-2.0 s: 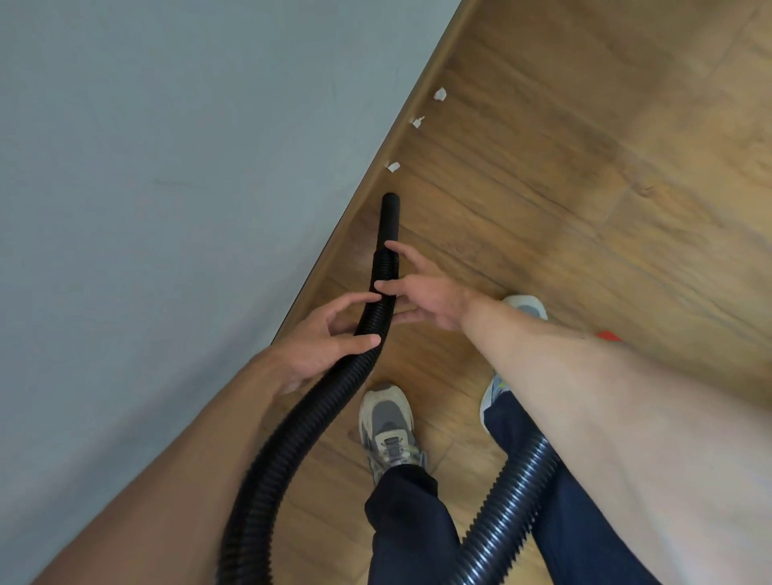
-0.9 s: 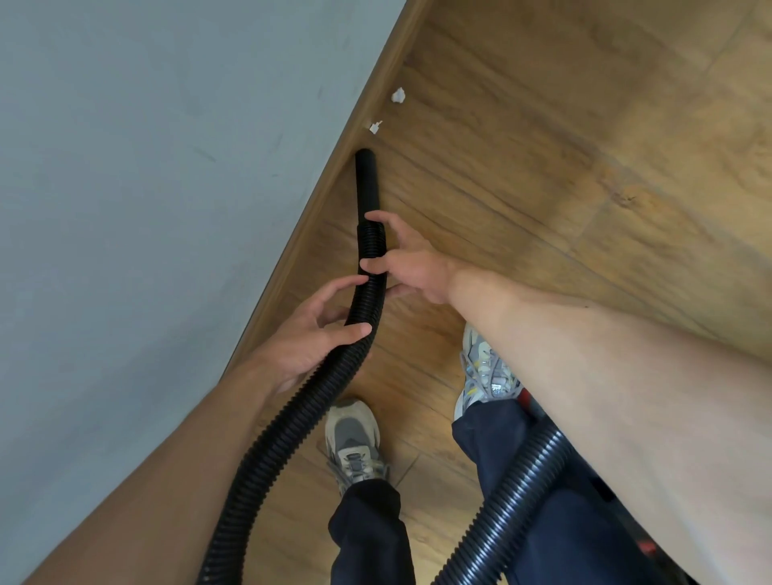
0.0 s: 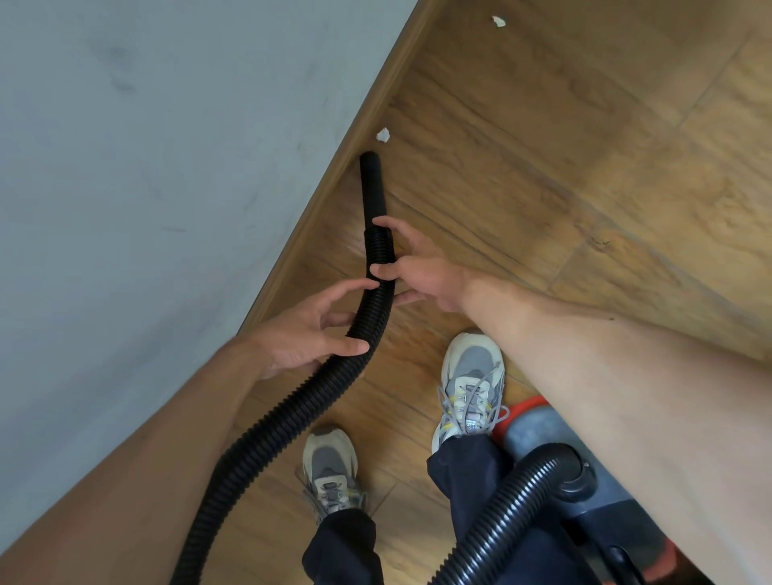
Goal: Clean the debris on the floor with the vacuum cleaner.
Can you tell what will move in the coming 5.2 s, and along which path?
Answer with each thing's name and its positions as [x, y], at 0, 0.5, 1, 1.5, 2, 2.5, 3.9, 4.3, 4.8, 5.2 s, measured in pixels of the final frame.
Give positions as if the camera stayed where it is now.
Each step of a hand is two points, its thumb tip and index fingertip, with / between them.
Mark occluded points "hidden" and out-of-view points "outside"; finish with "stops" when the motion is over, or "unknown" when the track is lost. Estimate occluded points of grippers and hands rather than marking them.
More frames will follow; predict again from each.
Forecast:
black ribbed vacuum hose: [367, 328] [378, 311] [421, 286] [436, 249] [441, 242] [484, 169] [560, 37] [576, 12] outside outside
red and grey canister vacuum cleaner: [597, 507] [597, 507] [597, 507] [597, 507] [597, 507] [561, 415] outside outside outside outside
left hand: [368, 351]/[382, 287] [385, 327]/[398, 265] [429, 302]/[444, 237] [448, 258]/[474, 194] [453, 250]/[473, 190] [502, 160]/[511, 120] outside outside outside outside
right hand: [371, 273]/[368, 224] [384, 253]/[385, 201] [430, 226]/[428, 176] [459, 189]/[466, 145] [457, 183]/[462, 137] [490, 115]/[489, 72] outside outside outside outside

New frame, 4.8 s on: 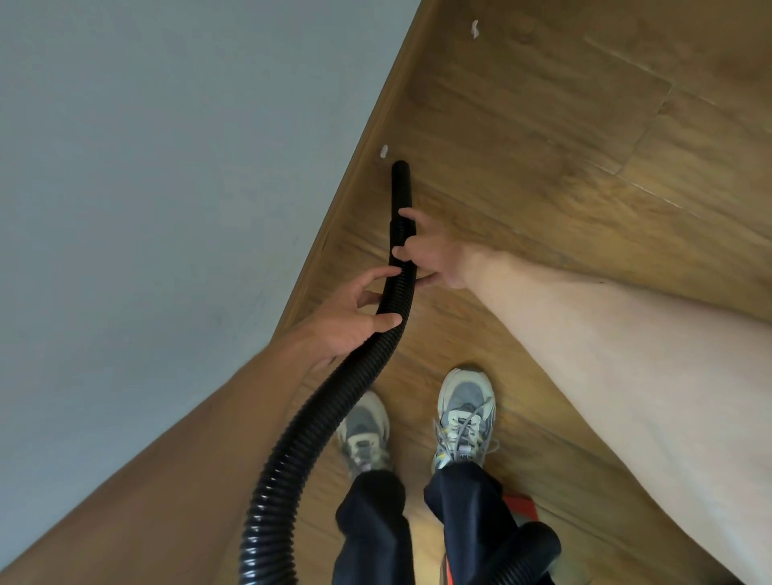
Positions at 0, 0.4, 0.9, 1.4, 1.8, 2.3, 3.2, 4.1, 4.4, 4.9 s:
black ribbed vacuum hose: [392, 314] [383, 297] [395, 278] [417, 235] [451, 182] [503, 167] [567, 85] [570, 48] [572, 22] outside
red and grey canister vacuum cleaner: [513, 531] [510, 503] [516, 484] [525, 440] [533, 402] [567, 376] [622, 291] hidden hidden hidden
left hand: [403, 319]/[406, 269] [392, 302]/[397, 253] [403, 282]/[406, 236] [425, 232]/[430, 197] [468, 172]/[460, 138] [525, 156]/[515, 118] [606, 67]/[585, 28] [612, 24]/outside outside outside
right hand: [395, 256]/[396, 211] [388, 240]/[389, 199] [396, 225]/[397, 182] [416, 184]/[418, 147] [443, 131]/[443, 92] [496, 116]/[483, 72] [553, 36]/outside [547, 4]/outside outside outside

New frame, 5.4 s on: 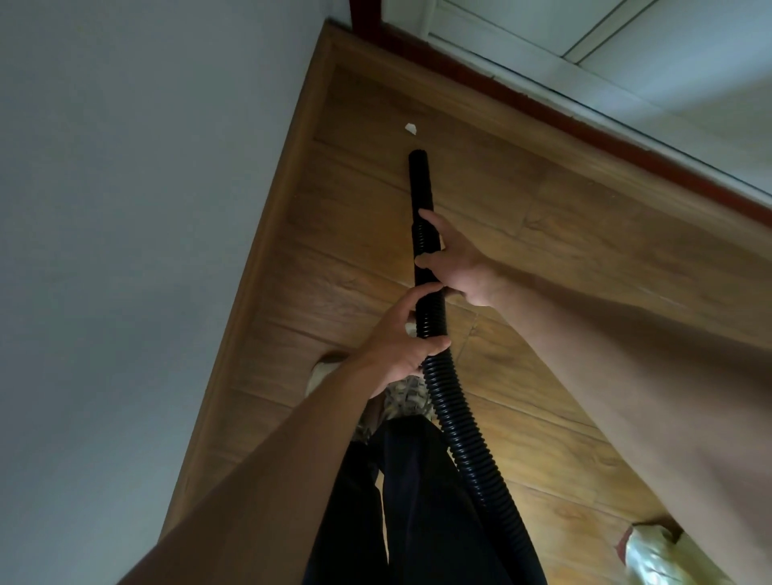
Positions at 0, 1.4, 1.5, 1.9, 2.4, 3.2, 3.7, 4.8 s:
black ribbed vacuum hose: [431, 328] [384, 272] [387, 270] [426, 281] [464, 331] outside hidden hidden
left hand: [452, 339]/[446, 283] [403, 281]/[389, 226] [405, 281]/[394, 225] [446, 289]/[446, 236] [486, 359]/[500, 291] outside unknown
right hand: [420, 262]/[420, 211] [360, 204]/[345, 157] [364, 205]/[350, 158] [422, 214]/[427, 167] [478, 252]/[489, 195] outside unknown

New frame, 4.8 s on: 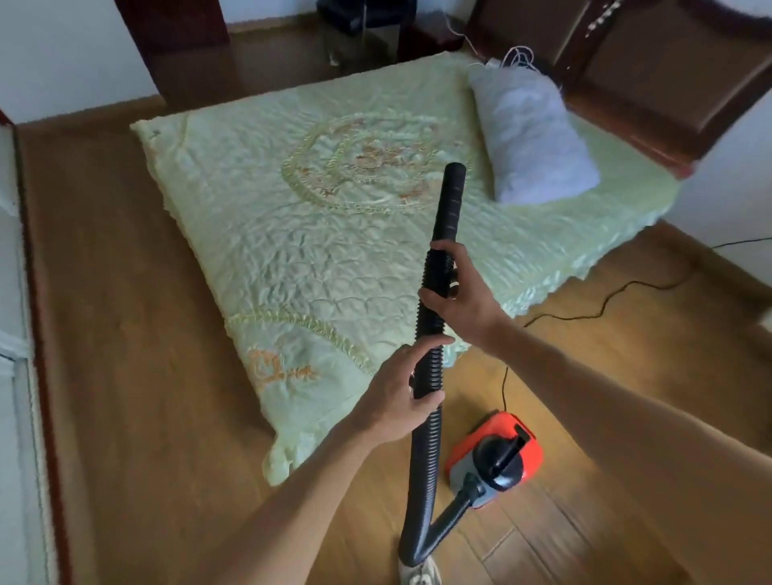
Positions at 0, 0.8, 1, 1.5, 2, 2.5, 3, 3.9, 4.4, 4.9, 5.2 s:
black ribbed vacuum hose: [428, 374] [760, 476] [754, 490] [661, 496] [579, 507] [551, 497] [536, 496] [548, 503] [567, 545] outside outside
left hand: [439, 389]/[454, 339] [659, 499]/[701, 471] [663, 517]/[699, 493] [601, 530]/[625, 510] [549, 540]/[570, 524] [530, 531]/[549, 514] [521, 530]/[537, 513] [530, 539]/[544, 519] [551, 576]/[560, 556] outside outside
right hand: [423, 290]/[432, 246] [691, 422]/[714, 399] [685, 451]/[702, 430] [616, 482]/[625, 468] [565, 505]/[572, 492] [537, 483]/[540, 452] [528, 467]/[526, 434] [540, 506]/[544, 499] [546, 544]/[549, 533] outside outside

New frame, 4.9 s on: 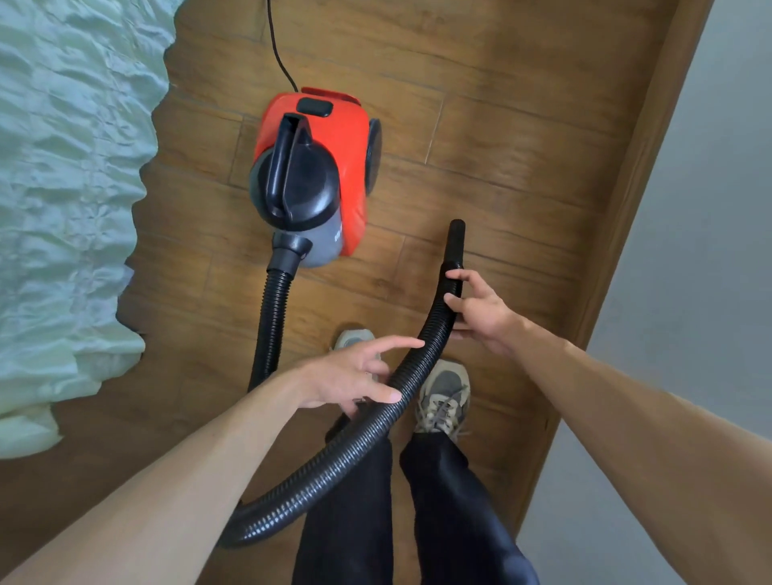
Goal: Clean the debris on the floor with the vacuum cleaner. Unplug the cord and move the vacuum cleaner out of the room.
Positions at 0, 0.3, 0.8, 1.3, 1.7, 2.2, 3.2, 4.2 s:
black ribbed vacuum hose: [410, 372] [429, 420] [401, 429] [399, 425] [443, 439] [443, 439] hidden hidden
left hand: [395, 401]/[426, 346] [420, 439]/[444, 388] [395, 443]/[422, 400] [390, 437]/[406, 393] [392, 368]/[383, 304] outside unknown
right hand: [448, 300]/[445, 280] [441, 349]/[448, 314] [427, 363]/[432, 331] [429, 376]/[429, 342] [445, 361]/[455, 321] outside unknown

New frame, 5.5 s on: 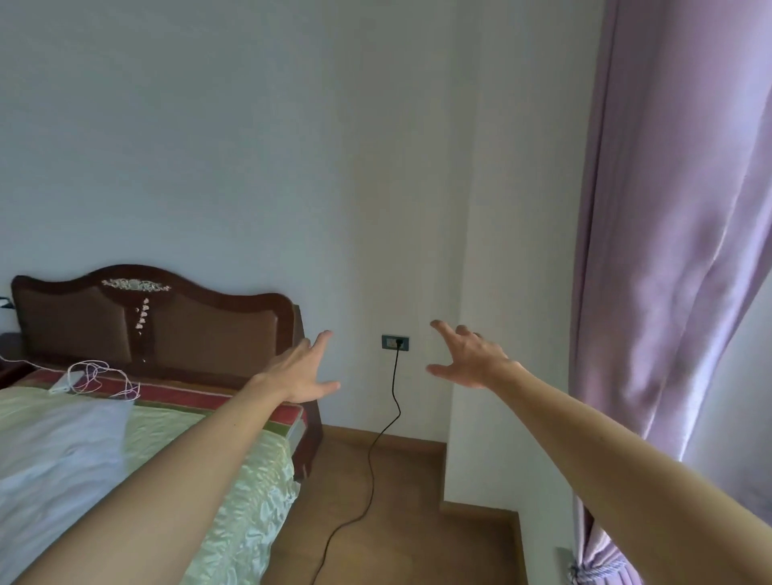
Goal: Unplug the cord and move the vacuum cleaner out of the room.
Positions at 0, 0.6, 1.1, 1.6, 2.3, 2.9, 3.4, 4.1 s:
black power cord with plug: [379, 437] [379, 437] [379, 437] [379, 437] [379, 437] [379, 437] [407, 434] [412, 432]
left hand: [339, 381]/[332, 329] [368, 346]/[362, 308] [371, 323]/[363, 295] [371, 321]/[363, 301] [379, 347]/[375, 333] [395, 384]/[394, 374] [391, 386]/[394, 386] [388, 382]/[391, 377]
right hand: [428, 365]/[434, 319] [438, 340]/[442, 307] [424, 319]/[427, 296] [411, 321]/[414, 306] [400, 339]/[407, 330] [396, 347]/[404, 347] stops

